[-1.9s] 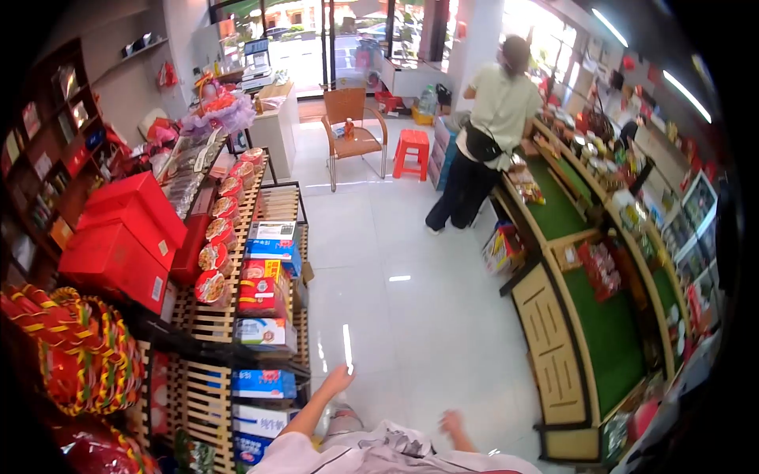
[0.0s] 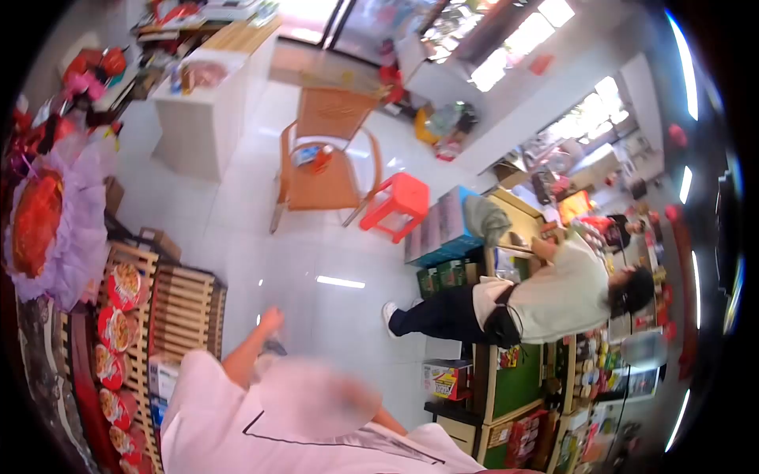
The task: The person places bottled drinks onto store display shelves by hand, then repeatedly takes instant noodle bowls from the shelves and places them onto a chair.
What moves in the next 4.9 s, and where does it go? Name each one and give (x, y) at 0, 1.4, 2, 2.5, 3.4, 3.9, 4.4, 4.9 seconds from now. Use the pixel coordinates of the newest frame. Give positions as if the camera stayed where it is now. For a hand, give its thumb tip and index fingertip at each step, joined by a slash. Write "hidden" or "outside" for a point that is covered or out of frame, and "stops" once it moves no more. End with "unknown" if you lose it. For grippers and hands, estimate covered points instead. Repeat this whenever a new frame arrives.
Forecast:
orange iced tea bottle: (323, 158) (327, 169) (313, 196) (356, 316) (247, 451) outside outside outside
left hand: (284, 316)/(283, 316) (333, 156)/(325, 152) (340, 184)/(316, 190) (398, 287)/(391, 316) (252, 463)/(262, 473) outside outside unknown
right hand: (331, 384)/(330, 385) (322, 167)/(318, 173) (299, 179)/(317, 195) (357, 325)/(370, 327) (254, 468)/outside outside outside unknown

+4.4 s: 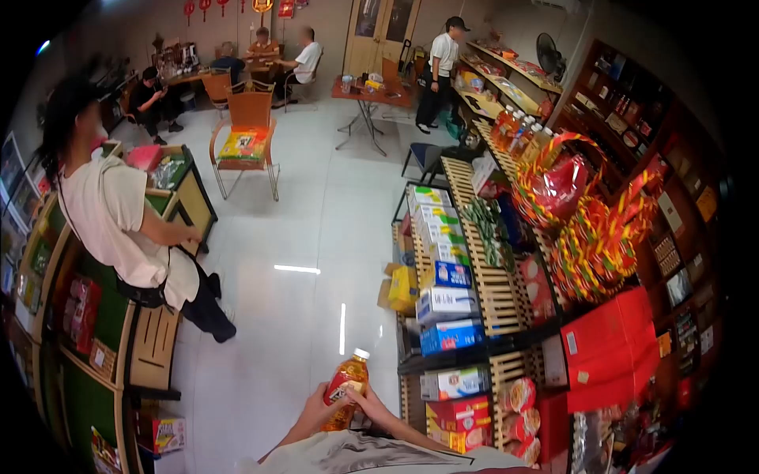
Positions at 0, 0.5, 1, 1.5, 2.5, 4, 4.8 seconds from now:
orange iced tea bottle: (345, 389) (396, 258) (469, 210) (525, 184) (518, 166) hidden hidden
left hand: (349, 398)/(336, 385) (409, 238)/(400, 212) (465, 165)/(466, 154) (498, 133)/(500, 131) (398, 207)/(397, 211) (433, 365)/(432, 363) outside
right hand: (350, 391)/(351, 380) (390, 259)/(391, 246) (457, 179)/(468, 179) (501, 146)/(511, 147) (378, 234)/(378, 247) (293, 352)/(302, 352) (240, 446)/(242, 446)

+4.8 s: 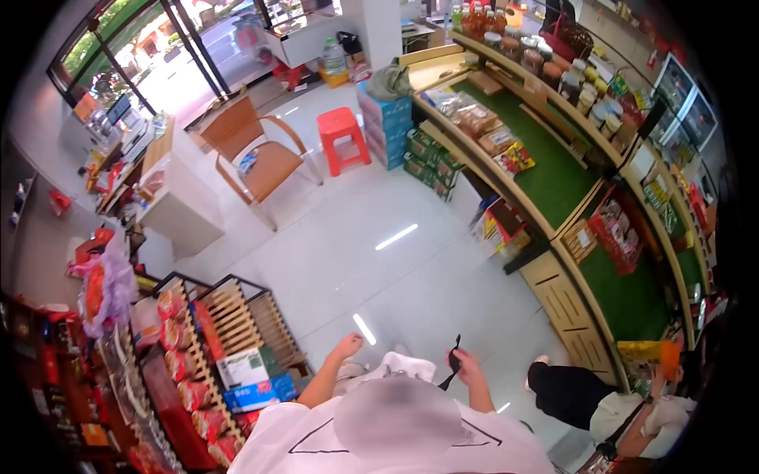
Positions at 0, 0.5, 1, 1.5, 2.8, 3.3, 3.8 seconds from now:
clear bottle with blue label: (248, 162) (248, 162) (248, 162) (247, 165) (256, 172) (345, 187) (333, 230)
left hand: (362, 340)/(362, 339) (296, 295)/(297, 300) (257, 246)/(260, 250) (252, 168)/(251, 170) (260, 171)/(261, 190) (327, 184)/(351, 195) (323, 245)/(353, 245)
right hand: (457, 353)/(454, 351) (390, 268)/(394, 269) (291, 168)/(296, 166) (256, 164)/(264, 170) (236, 181)/(248, 197) (350, 190)/(352, 217) (349, 246)/(384, 258)

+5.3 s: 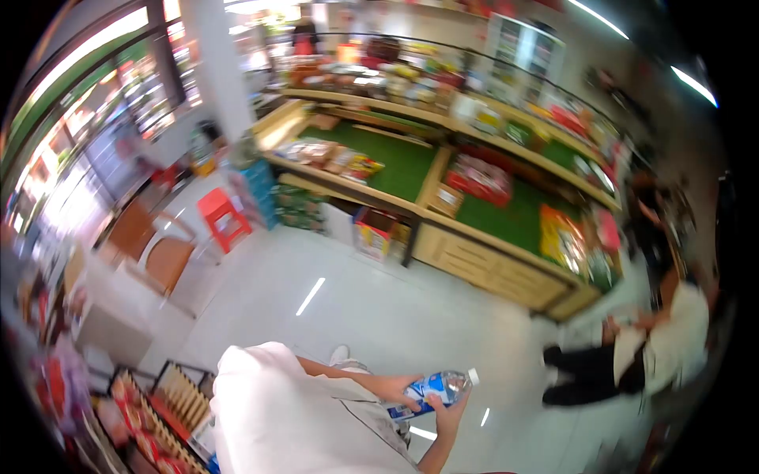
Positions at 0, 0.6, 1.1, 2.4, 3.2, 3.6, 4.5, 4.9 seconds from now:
clear bottle with blue label: (429, 393) outside outside hidden hidden hidden hidden hidden
left hand: (418, 409)/(426, 390) outside outside unknown
right hand: (433, 396)/(461, 380) outside outside unknown

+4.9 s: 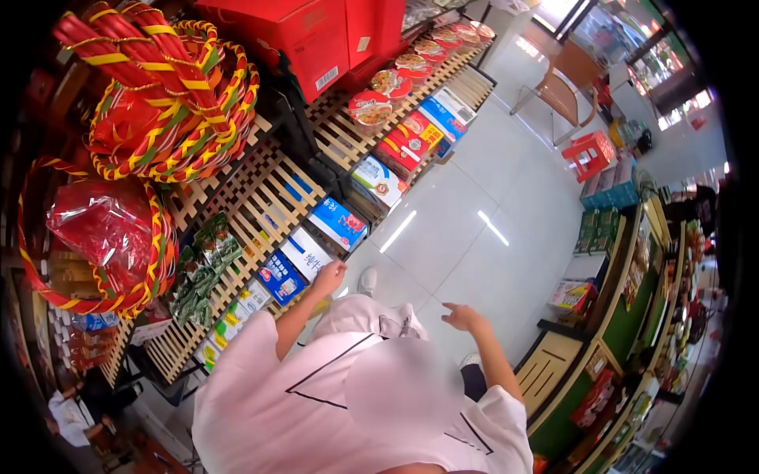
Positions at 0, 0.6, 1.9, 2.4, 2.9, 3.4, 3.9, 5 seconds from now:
red instant noodle bowl: (480, 32) (480, 32) (486, 30) (477, 35) (555, 74) (582, 86) (568, 90) (561, 79)
left hand: (342, 272)/(343, 270) (355, 111)/(351, 118) (501, 25)/(493, 17) (487, 26)/(477, 22) (566, 57)/(564, 53) (586, 70)/(585, 68) (571, 79)/(568, 81) (540, 96)/(535, 103)
right hand: (444, 320)/(444, 304) (468, 317)/(467, 317) (521, 86)/(517, 90) (509, 25)/(500, 29) (567, 71)/(564, 77) (589, 83)/(587, 90) (574, 84)/(573, 84) (552, 74)/(552, 78)

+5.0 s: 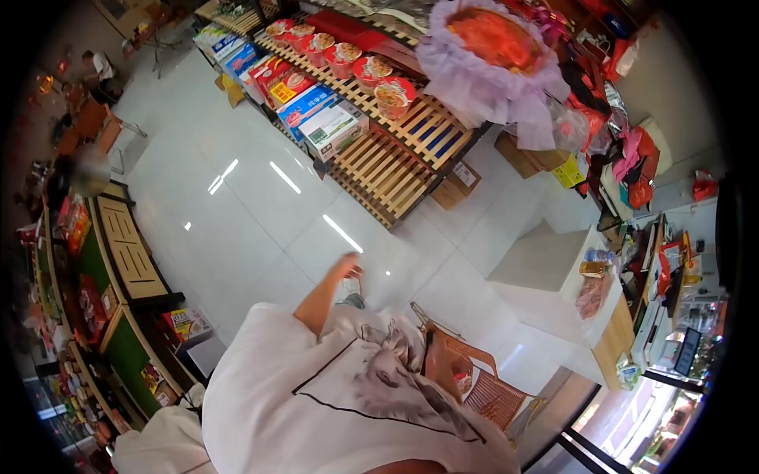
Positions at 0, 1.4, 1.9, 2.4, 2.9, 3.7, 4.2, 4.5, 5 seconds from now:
red instant noodle bowl: (395, 97) (400, 107) (363, 322) (396, 386) (451, 430) (467, 438) (445, 405) (445, 405) hidden
left hand: (358, 255)/(357, 254) (384, 117)/(384, 107) (363, 300)/(380, 302) (390, 359)/(396, 356) (431, 402)/(439, 398) (438, 401)/(446, 393) (386, 317)/(390, 310) (282, 287)/(284, 287) (285, 274)/(286, 277)
right hand: (432, 323)/(428, 324) (397, 125)/(396, 137) (353, 325)/(366, 318) (376, 380)/(376, 370) (429, 417)/(426, 405) (439, 416)/(443, 419) (412, 371)/(411, 369) (384, 317)/(385, 314) (376, 254)/(375, 253)

